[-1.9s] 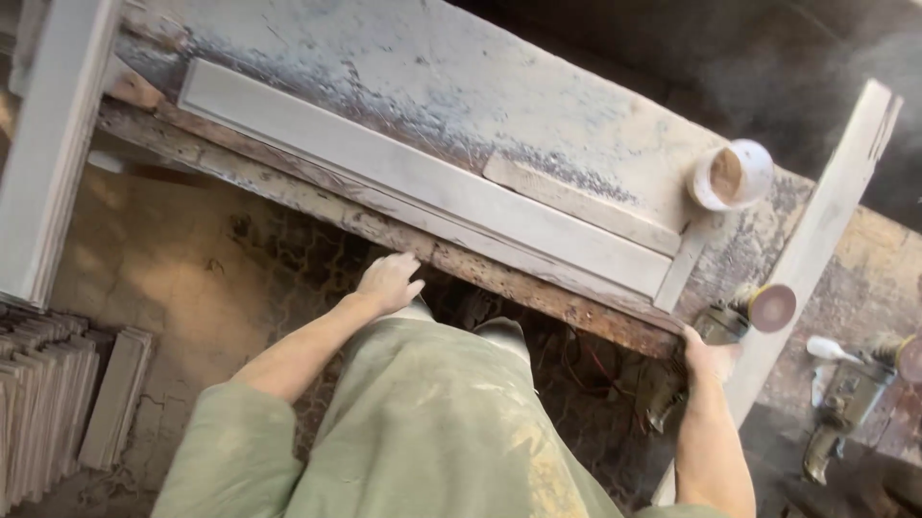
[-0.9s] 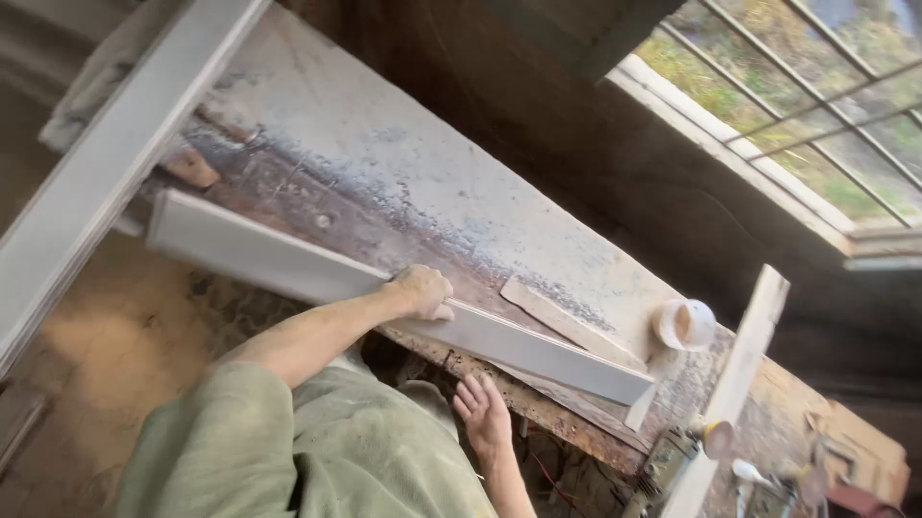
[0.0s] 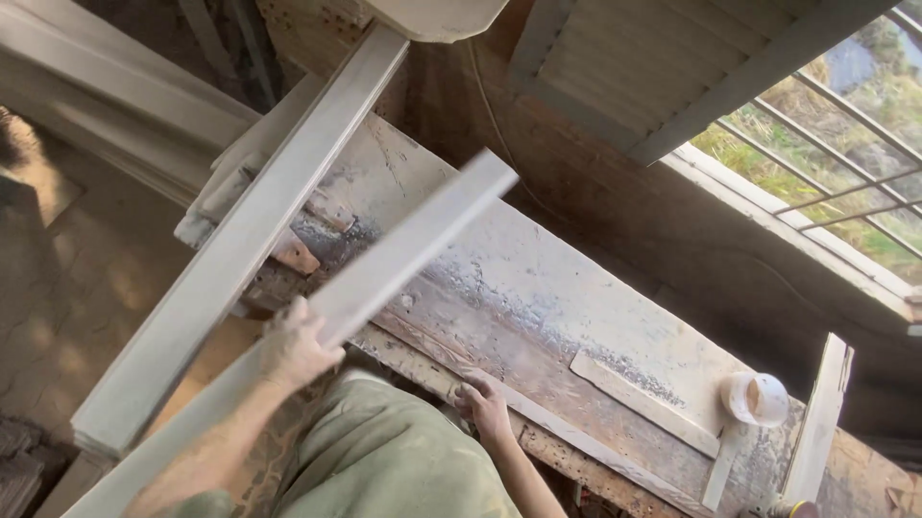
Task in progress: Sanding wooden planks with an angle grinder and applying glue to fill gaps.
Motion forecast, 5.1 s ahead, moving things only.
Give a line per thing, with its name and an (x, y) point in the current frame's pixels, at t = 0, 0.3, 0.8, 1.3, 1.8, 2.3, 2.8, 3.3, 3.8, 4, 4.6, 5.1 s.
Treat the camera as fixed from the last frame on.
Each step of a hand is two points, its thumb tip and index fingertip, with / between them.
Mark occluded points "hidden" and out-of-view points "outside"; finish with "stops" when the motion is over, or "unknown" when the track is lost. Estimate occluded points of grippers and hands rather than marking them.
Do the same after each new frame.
smooth pale wooden plank: (295, 345) (277, 210) hidden hidden hidden hidden hidden hidden (700, 486) (700, 486) hidden hidden
pale wooden plank with split end: (817, 424) (817, 424) (817, 424) (817, 424) outside outside outside (551, 428) (556, 419) (553, 433) (601, 469) (601, 469)
left hand: (340, 342)/(323, 331) (301, 245)/(272, 231) unknown
right hand: (468, 386)/(463, 380) (488, 435)/(485, 430) outside outside outside outside outside (619, 501)/(629, 484) (634, 510)/(652, 489) (633, 511)/(650, 482) outside outside

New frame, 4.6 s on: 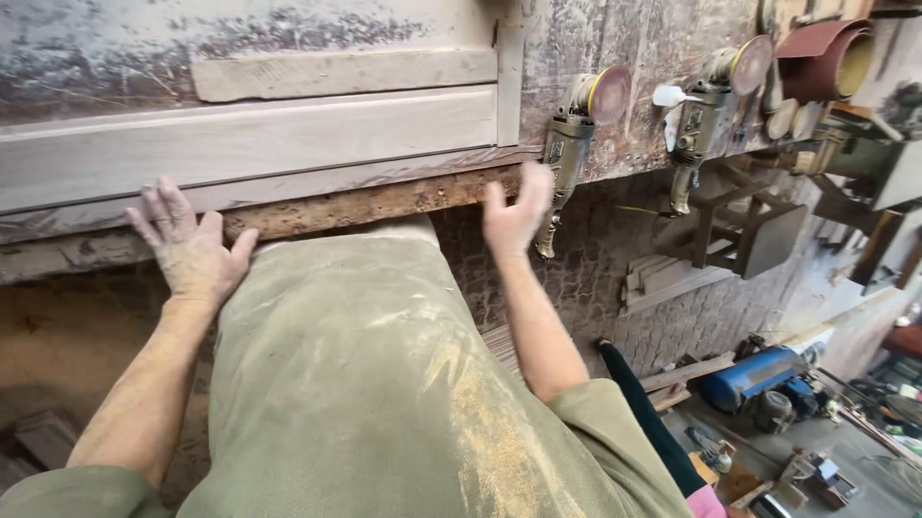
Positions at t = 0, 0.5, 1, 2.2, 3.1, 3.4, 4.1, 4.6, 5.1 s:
olive angle grinder with yellow-edged sanding disc: (566, 154) (573, 122) (608, 116) (571, 170) stops
small white glue bottle: (668, 95) (668, 95) (668, 95) (392, 247) (377, 263) (394, 253) (389, 241) (389, 237) (392, 227)
left hand: (253, 228)/(213, 221) (318, 278)/(284, 264) (346, 261)/(318, 270) (438, 261)/(420, 248) (416, 256)/(400, 258) (427, 250)/(412, 244) (427, 236)/(414, 240) (439, 227)/(418, 234) (444, 220)/(423, 218)
right hand: (497, 184)/(527, 159) (549, 137)/(589, 115) (589, 122)/(620, 100) (478, 146)/(474, 133) (452, 13)/(462, 21) (451, 146)/(452, 136) (449, 219)/(464, 159) (442, 229)/(458, 156) (425, 205)/(447, 134)

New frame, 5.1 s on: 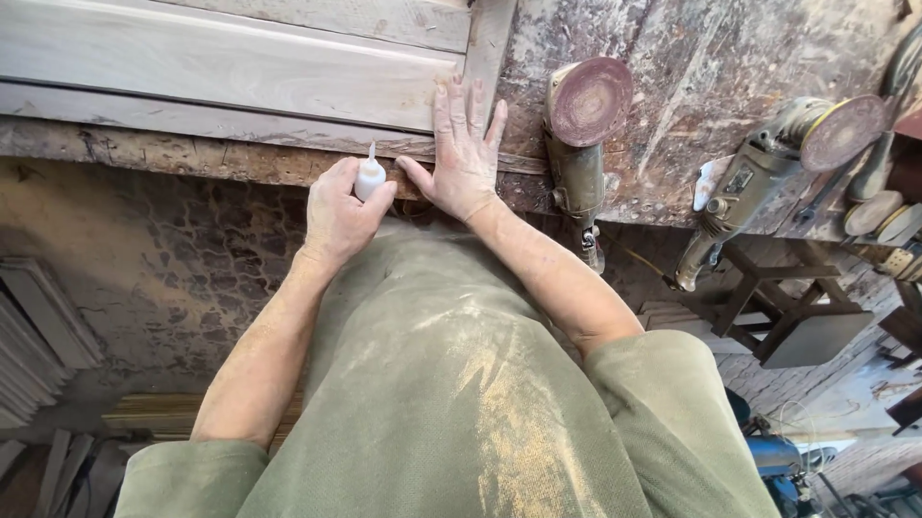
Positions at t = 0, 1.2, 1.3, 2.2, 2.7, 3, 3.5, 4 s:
small white glue bottle: (369, 177) (414, 156) (414, 156) (431, 156) (365, 171) (307, 191) (285, 186) (329, 140)
left hand: (397, 187)/(374, 177) (431, 169)/(405, 170) (429, 169)/(405, 170) (449, 166)/(427, 174) (385, 180)/(364, 189) (321, 194)/(304, 216) (301, 191)/(280, 212) (345, 147)/(335, 151)
right hand: (398, 164)/(439, 87) (453, 207)/(482, 149) (451, 206)/(481, 149) (453, 203)/(482, 149) (446, 110)/(466, 95) outside (445, 47)/(425, 71) (643, 183)/(670, 177)

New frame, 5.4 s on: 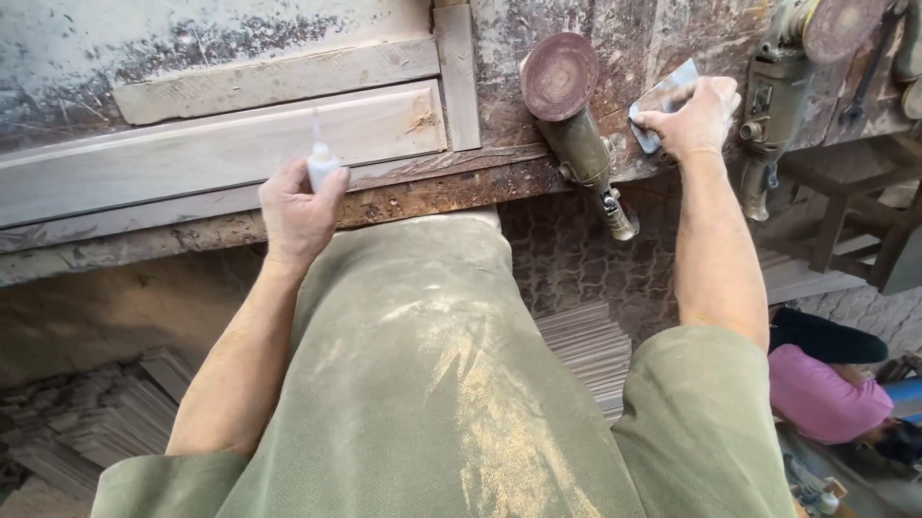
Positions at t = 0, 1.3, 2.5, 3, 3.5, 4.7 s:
small white glue bottle: (323, 167) (333, 131) (325, 133) (339, 140) (428, 153) (480, 150)
pale blue piece of sandpaper: (663, 104) (439, 118) (403, 154) (422, 125) (523, 188) (555, 169)
left hand: (340, 172)/(333, 175) (345, 154)/(334, 146) (346, 165)/(326, 145) (354, 169)/(331, 163) (420, 186)/(403, 179) (457, 187)/(442, 188)
right hand: (637, 115)/(678, 110) (435, 143)/(427, 123) (406, 184)/(391, 165) (423, 161)/(407, 137) (515, 219)/(509, 196) (525, 191)/(533, 170)

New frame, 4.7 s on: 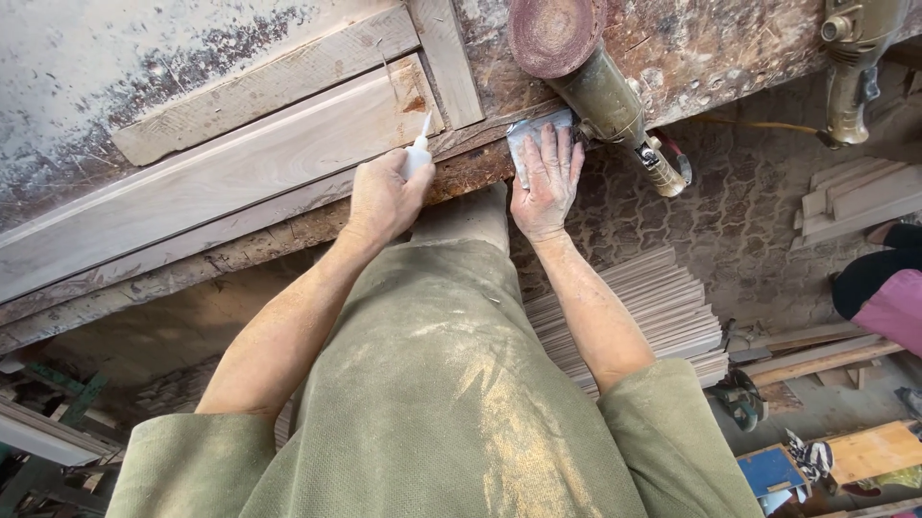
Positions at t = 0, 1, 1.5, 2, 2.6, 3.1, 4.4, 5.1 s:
olive angle grinder with yellow-edged sanding disc: (602, 98) (602, 98) (602, 98) (602, 98) (489, 129) (228, 268) (372, 150) (389, 145)
small white glue bottle: (416, 155) (383, 188) (440, 198) (625, 37) outside stops
pale blue piece of sandpaper: (539, 141) (513, 211) (490, 274) stops
left hand: (433, 171)/(421, 171) (387, 217)/(385, 193) (386, 271)/(375, 242) (362, 250)/(351, 231) (346, 262)/(345, 244) (296, 350)/(282, 328) (388, 241)/(406, 263) (402, 240)/(409, 256)
right hand: (520, 160)/(525, 135) (646, 69)/(765, 37) (404, 240)/(407, 198) (585, 69)/(620, 52) (452, 193)/(480, 158) (146, 411)/(131, 338) (351, 200)/(368, 156) (357, 194)/(374, 146)

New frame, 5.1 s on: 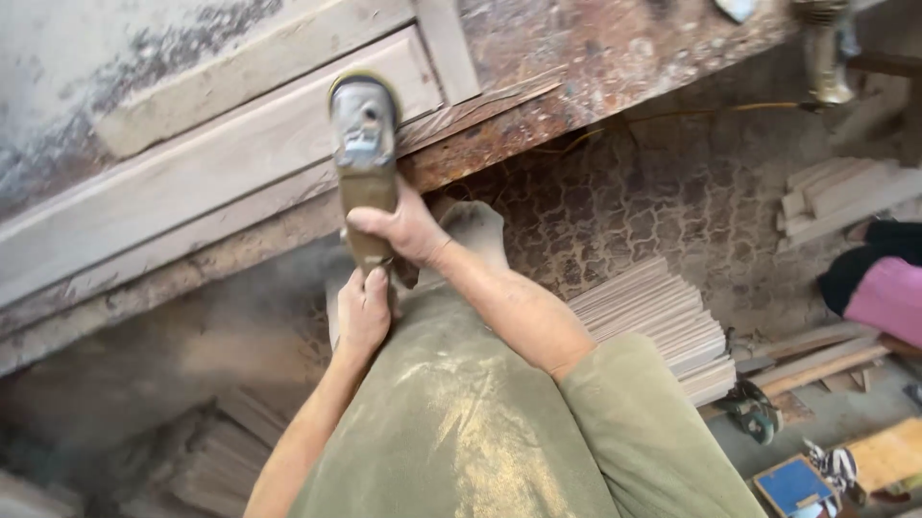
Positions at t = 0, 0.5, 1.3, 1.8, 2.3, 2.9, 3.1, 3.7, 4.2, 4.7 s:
olive angle grinder with yellow-edged sanding disc: (367, 180) (298, 217) (303, 247) (401, 186) (122, 276) outside outside (312, 187) outside outside
left hand: (382, 268)/(389, 285) (332, 297)/(349, 320) (332, 317)/(358, 336) (387, 273)/(383, 280) (135, 375)/(170, 355) outside/(18, 462) (43, 445)/(111, 450) (261, 297)/(307, 275) (38, 394)/(89, 389) (38, 389)/(88, 389)
right hand: (338, 222)/(354, 178) (281, 272)/(292, 224) (291, 291)/(305, 252) (379, 220)/(382, 195) (130, 316)/(133, 289) outside outside (345, 168)/(336, 160) outside outside

